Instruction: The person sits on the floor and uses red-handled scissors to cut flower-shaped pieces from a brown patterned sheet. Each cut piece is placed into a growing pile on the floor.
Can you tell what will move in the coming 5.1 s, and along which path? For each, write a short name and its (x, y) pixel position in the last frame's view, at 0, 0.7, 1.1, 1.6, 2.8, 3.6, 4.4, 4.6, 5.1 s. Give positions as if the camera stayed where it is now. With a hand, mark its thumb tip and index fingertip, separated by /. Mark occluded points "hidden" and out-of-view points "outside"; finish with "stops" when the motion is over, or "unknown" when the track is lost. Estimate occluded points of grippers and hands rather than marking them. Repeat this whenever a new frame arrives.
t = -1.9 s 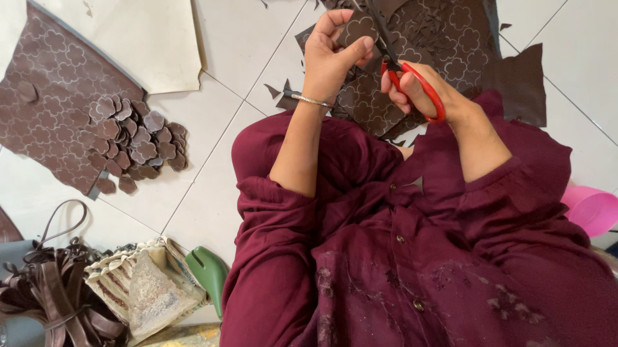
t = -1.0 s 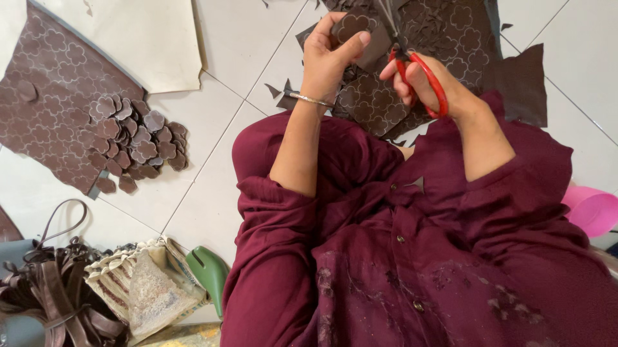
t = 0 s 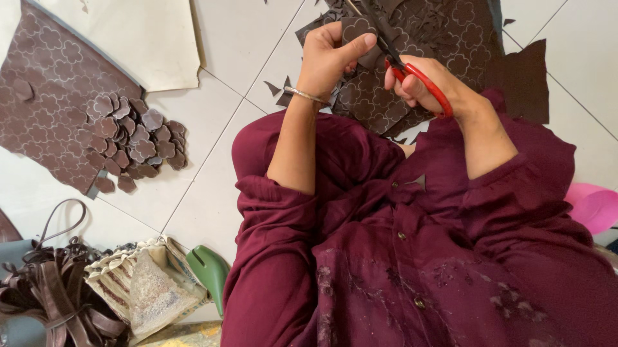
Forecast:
red-handled scissors: (397, 64) (397, 63) (396, 63) (398, 63) (424, 43) (393, 61) stops
brown flower-pattern piece: (358, 31) (358, 28) (358, 27) (358, 26) (381, 52) (365, 22) stops
left hand: (370, 38)/(365, 45) (370, 35)/(360, 43) (371, 33)/(355, 47) (369, 33)/(361, 42) (392, 74)/(384, 70) (369, 31)/(364, 24) (374, 32)/(366, 22) stops
right hand: (412, 80)/(392, 89) (416, 78)/(393, 90) (411, 74)/(395, 92) (412, 71)/(397, 94) (400, 65)/(398, 55) (384, 73)/(380, 75) (395, 72)/(388, 86) (402, 74)/(391, 87) (400, 76)/(391, 87)

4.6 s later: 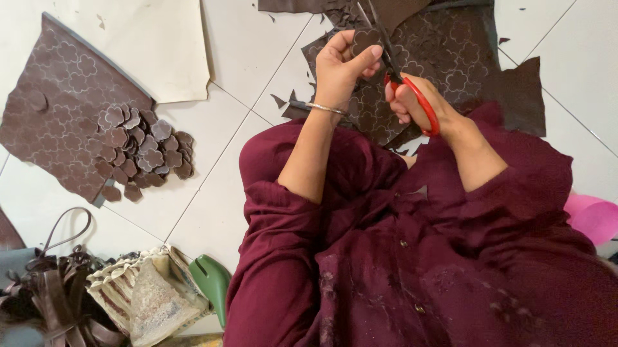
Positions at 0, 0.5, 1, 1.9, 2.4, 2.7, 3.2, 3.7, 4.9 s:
red-handled scissors: (396, 77) (395, 77) (399, 73) (400, 73) (397, 75) (397, 75) (398, 75) (401, 75) (435, 50)
brown flower-pattern piece: (366, 41) (368, 40) (362, 39) (366, 37) (365, 39) (365, 39) (368, 44) (367, 44) (385, 57)
left hand: (377, 48)/(369, 38) (378, 47)/(372, 39) (372, 46)/(366, 36) (371, 43)/(369, 49) (372, 44)/(362, 59) (372, 43)/(364, 56) (376, 49)/(369, 60) (374, 49)/(368, 57) (392, 66)/(390, 67)
right hand: (404, 87)/(392, 100) (402, 89)/(393, 100) (410, 83)/(405, 102) (411, 83)/(388, 92) (408, 80)/(390, 98) (410, 85)/(394, 101) (421, 83)/(391, 103) (421, 81)/(400, 104) (404, 68)/(413, 54)

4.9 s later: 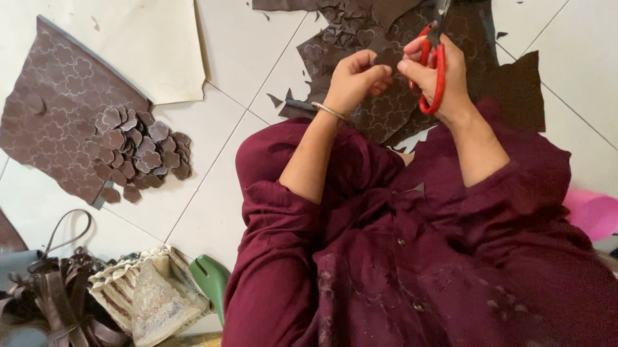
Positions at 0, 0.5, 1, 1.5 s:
red-handled scissors: (433, 46) (431, 48) (480, 33) (477, 27)
brown flower-pattern piece: (382, 54) (375, 44) (171, 31) hidden
left hand: (389, 63)/(387, 64) (370, 48)/(371, 42) (179, 41)/(164, 37) (347, 28)/(339, 3)
right hand: (401, 64)/(410, 51) (408, 49)/(404, 51) (474, 13)/(455, 23) (466, 11)/(452, 21)

